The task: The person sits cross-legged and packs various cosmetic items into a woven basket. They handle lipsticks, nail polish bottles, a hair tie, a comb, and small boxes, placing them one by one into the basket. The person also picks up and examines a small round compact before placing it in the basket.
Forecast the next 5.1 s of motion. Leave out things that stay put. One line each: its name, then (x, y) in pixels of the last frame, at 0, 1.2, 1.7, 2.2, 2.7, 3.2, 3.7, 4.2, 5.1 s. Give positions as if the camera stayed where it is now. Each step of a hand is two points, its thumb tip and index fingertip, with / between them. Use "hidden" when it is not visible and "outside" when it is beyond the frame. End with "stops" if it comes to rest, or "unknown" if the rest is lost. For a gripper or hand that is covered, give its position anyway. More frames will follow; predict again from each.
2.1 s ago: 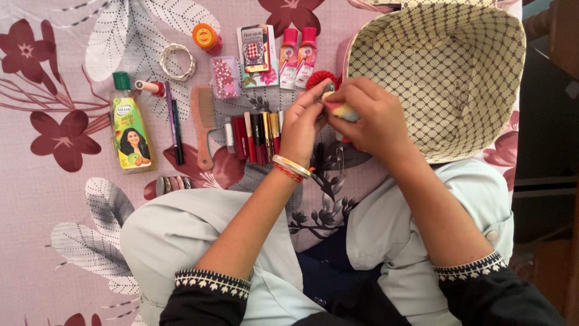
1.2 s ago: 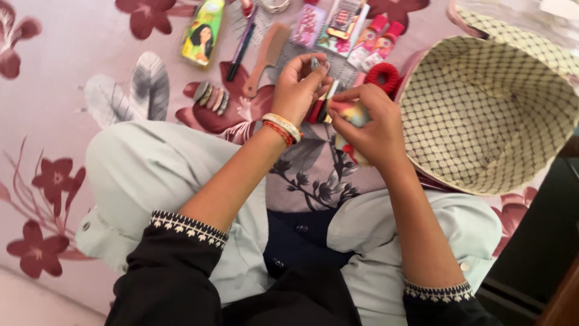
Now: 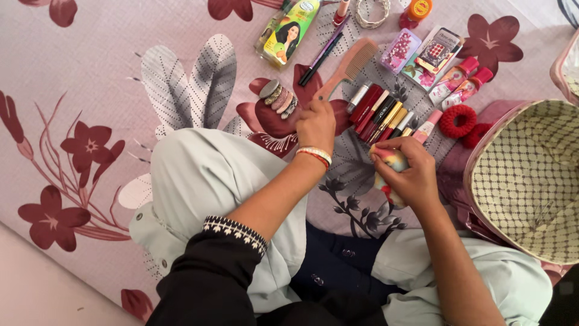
floral cloth: (391, 168) (403, 167) (454, 166) (550, 196) outside (540, 186) (450, 178) (379, 187) (342, 220)
tiny dark hair clip: hidden hidden hidden hidden hidden (567, 161) (461, 145) (377, 160) (361, 161)
left hand: (319, 112)/(313, 107) (311, 99)/(309, 99) (363, 134)/(367, 129) (512, 193)/(515, 184) (466, 186)/(473, 164) (535, 159)/(544, 149) (440, 136)/(446, 126) (367, 160)/(367, 156) (341, 158)/(334, 144)
right hand: (375, 157)/(381, 146) (389, 156)/(398, 145) (459, 144)/(473, 132) outside outside outside (461, 170)/(482, 156) (380, 179)/(387, 163) (323, 215)/(328, 204)

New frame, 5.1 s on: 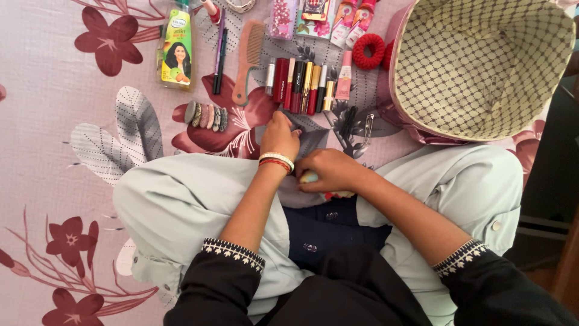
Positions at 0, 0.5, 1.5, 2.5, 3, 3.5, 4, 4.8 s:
floral cloth: (324, 186) (334, 174) stops
dark red lipstick tube: (280, 81) (280, 81) (317, 87) (420, 34) (401, 28) stops
left hand: (298, 132)/(285, 123) (287, 81)/(279, 61) (312, 101)/(331, 34) (337, 94)/(336, 50) (336, 95)/(339, 55) (331, 92)/(341, 58) (324, 89)/(332, 55) (276, 66)/(268, 62)
right hand: (301, 190)/(302, 178) (312, 121)/(311, 116) (328, 92)/(327, 74) (414, 40)/(423, 36) (400, 39)/(412, 32) (477, 95)/(504, 84) (467, 67)/(475, 61) (367, 129)/(376, 130)

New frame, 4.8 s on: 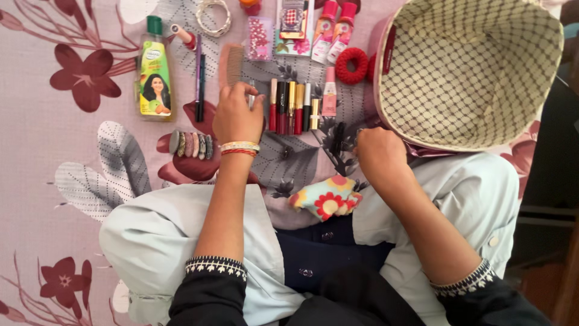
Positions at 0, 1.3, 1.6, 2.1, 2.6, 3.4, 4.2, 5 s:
beige-capped lip gloss: (273, 104) (273, 104) (271, 100) (297, 103) (372, 74) hidden (391, 46) (390, 49)
shiny gold-capped maroon lip gloss: (291, 107) (291, 107) (291, 107) (291, 107) (291, 107) (299, 103) (297, 98) (302, 101)
left hand: (261, 98)/(252, 95) (267, 103)/(255, 103) (273, 110)/(263, 115) (295, 107)/(295, 112) (294, 110)/(290, 100) (299, 114)/(288, 115) (297, 109)/(287, 111) (301, 106)/(296, 108)
right hand: (358, 151)/(368, 151) (320, 128)/(328, 120) (320, 130)/(326, 121) (319, 120)/(325, 113) (376, 86)/(369, 88) (385, 60)/(403, 33) (391, 72)/(411, 26) (391, 67)/(421, 29)

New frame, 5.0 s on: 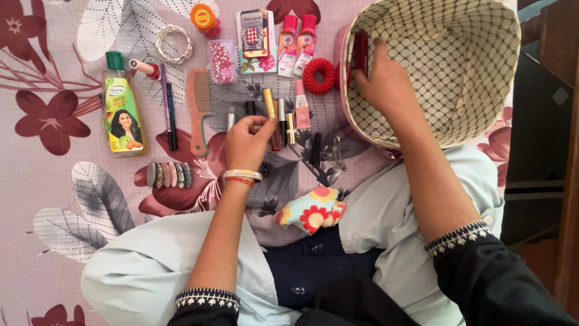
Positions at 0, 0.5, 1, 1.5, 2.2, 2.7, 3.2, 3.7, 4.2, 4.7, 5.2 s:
dark red lipstick tube: (362, 54) (362, 55) (366, 48) (369, 43) (370, 48) (363, 53) (362, 57) (361, 56) (369, 48) (369, 48) hidden
shiny gold-capped maroon lip gloss: (271, 117) (294, 107) (360, 56) (356, 63) (356, 56) stops
black-capped maroon lip gloss: (251, 110) (251, 110) (251, 110) (251, 110) (251, 110) (251, 110) (251, 110) (251, 110) (282, 111) (338, 74) (379, 52)
left hand: (272, 121)/(268, 123) (289, 122)/(298, 116) (252, 121)/(243, 111) (257, 124)/(242, 116) (258, 126)/(244, 117) (259, 126)/(245, 117) (241, 119)/(233, 115) (258, 121)/(236, 122) (276, 114)/(277, 108) (289, 125)/(289, 103) (285, 123)/(284, 108)
right hand: (357, 72)/(381, 32) (304, 126)/(301, 103) (359, 63)/(362, 57) (354, 76)/(365, 58) (368, 68)/(374, 34) (353, 96)/(365, 38) (350, 91)/(367, 31) (356, 92)/(373, 26) (343, 89)/(346, 78) (328, 100)/(326, 93) (369, 56)/(364, 70)

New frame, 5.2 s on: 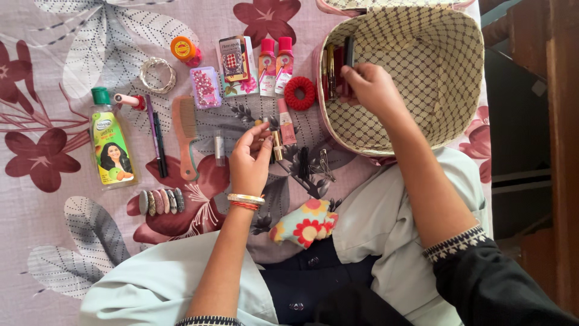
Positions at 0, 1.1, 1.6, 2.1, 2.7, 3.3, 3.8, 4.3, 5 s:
dark red lipstick tube: hidden (346, 62) (347, 57) (355, 58) (354, 63) (357, 59) stops
red lip gloss with matte gold cap: (262, 143) (262, 143) (262, 143) (262, 143) (262, 143) (262, 143) (262, 143) (262, 138) (361, 73)
left hand: (269, 140)/(267, 125) (290, 147)/(278, 134) (282, 127)/(261, 119) (247, 109)/(240, 104) (244, 113)/(238, 109) (239, 124)/(232, 123) (258, 120)/(235, 120) (268, 128)/(253, 128) (267, 110)/(258, 105)
right hand: (344, 67)/(341, 80) (329, 78)/(341, 84) (328, 78)/(349, 67) (357, 62)/(366, 61) (347, 106)/(362, 47) (349, 96)/(364, 58) (348, 98)/(359, 61) (355, 69)/(363, 52) (358, 76)/(356, 72)

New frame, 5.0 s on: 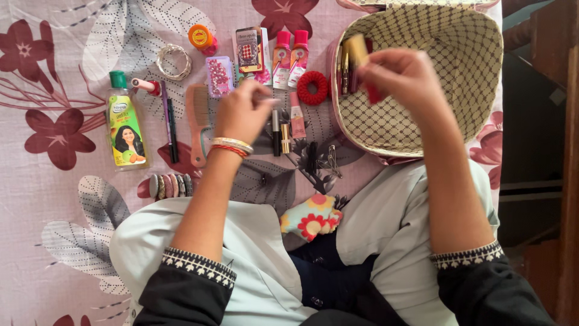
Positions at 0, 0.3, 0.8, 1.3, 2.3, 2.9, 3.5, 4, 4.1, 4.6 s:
red lip gloss with matte gold cap: (365, 69) (361, 59) (349, 62) (345, 67) (340, 72) (343, 65) stops
small silver lipstick tube: hidden hidden hidden hidden hidden hidden hidden (306, 115) (314, 106) (336, 101)
left hand: (272, 102)/(264, 96) (237, 122)/(208, 112) (239, 133)/(214, 124) (240, 132)/(215, 122) (239, 130)/(215, 121) (235, 130)/(215, 121) (239, 124)/(220, 115) (295, 105)/(296, 100) (305, 105)/(306, 97) (277, 121)/(262, 120)
right hand: (363, 71)/(361, 68) (360, 58)/(362, 57) (345, 62)/(354, 59) (337, 75)/(342, 54) (342, 101)/(346, 64) (370, 75)/(392, 39) (371, 78)/(382, 52) (328, 100)/(331, 87) (320, 121)/(325, 109) (340, 115)/(344, 108)

